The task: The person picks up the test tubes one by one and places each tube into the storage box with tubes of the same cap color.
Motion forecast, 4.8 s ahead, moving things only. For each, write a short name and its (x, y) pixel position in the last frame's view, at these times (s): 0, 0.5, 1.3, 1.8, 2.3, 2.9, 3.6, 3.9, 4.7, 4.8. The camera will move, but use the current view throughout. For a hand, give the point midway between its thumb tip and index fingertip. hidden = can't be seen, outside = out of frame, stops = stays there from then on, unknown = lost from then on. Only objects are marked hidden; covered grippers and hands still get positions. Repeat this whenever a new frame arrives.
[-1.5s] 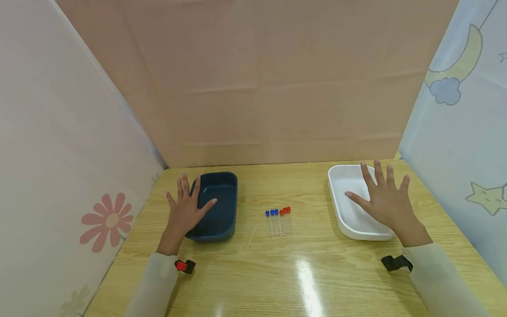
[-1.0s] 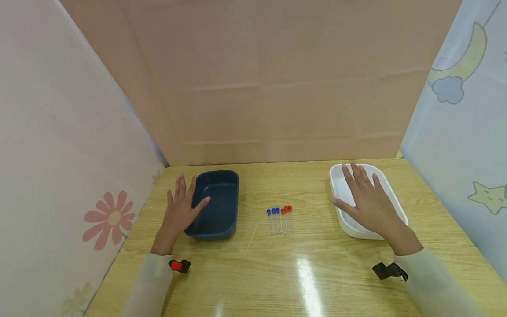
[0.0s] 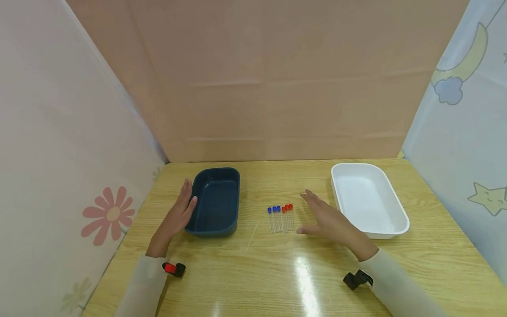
clear test tube with red cap: (292, 217) (292, 217) (293, 216) (294, 217) (292, 213) (279, 210) (263, 211) (256, 209) (244, 207) (243, 206)
right hand: (304, 214) (298, 219) (295, 218) (296, 218) (295, 212) (282, 211) (268, 211) (260, 209) (248, 207) (247, 206)

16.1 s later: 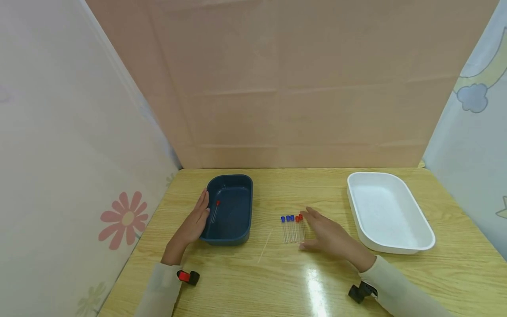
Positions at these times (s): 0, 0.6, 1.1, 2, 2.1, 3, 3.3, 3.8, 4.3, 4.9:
clear test tube with red cap: (303, 228) (303, 228) (303, 228) (303, 225) (301, 223) (288, 217) (282, 214) (271, 209) (259, 211) (248, 213)
right hand: (306, 232) (305, 231) (306, 231) (306, 227) (304, 226) (291, 218) (284, 215) (273, 210) (262, 212) (250, 214)

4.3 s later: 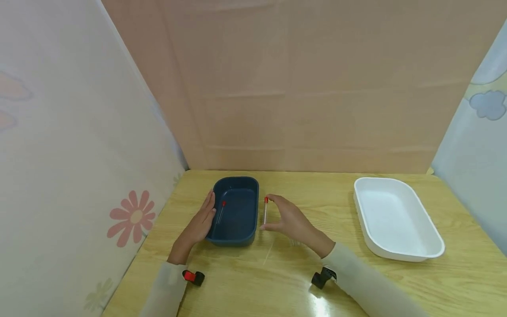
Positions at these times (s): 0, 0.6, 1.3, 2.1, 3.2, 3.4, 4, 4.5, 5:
clear test tube with red cap: (265, 212) (254, 215) (242, 212) (231, 212) (226, 209) stops
right hand: (268, 213) (255, 215) (242, 214) (232, 212) (226, 211) stops

